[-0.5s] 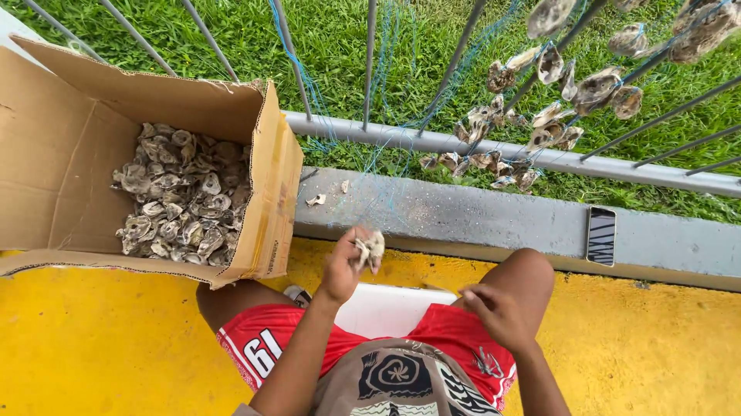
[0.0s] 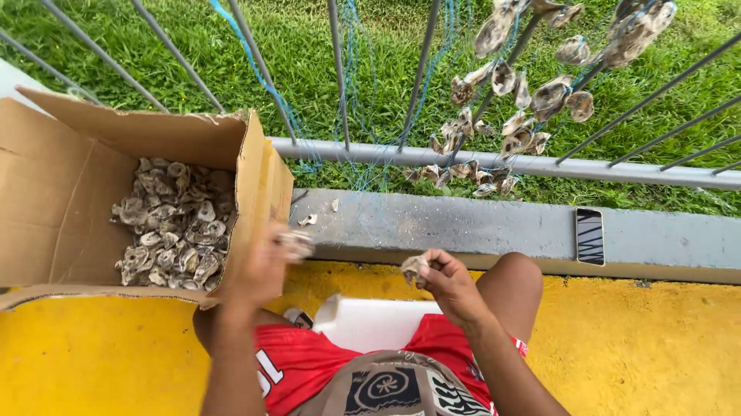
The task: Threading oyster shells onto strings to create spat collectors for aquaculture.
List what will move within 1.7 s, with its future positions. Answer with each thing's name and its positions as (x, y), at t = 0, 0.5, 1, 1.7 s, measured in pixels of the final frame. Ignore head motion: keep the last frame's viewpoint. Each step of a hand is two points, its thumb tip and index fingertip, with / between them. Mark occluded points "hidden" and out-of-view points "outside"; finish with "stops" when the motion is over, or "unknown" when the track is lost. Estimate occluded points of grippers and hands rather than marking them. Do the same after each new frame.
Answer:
pale oyster shell: (415, 270) (498, 298) (476, 310) (481, 285)
gray-white oyster shell: (295, 245) (380, 112) outside hidden
left hand: (287, 240)/(295, 236) (235, 130)/(218, 126) outside (431, 93)/(434, 110)
right hand: (421, 269)/(422, 262) (512, 292)/(503, 285) (492, 297)/(476, 290) (499, 275)/(480, 266)

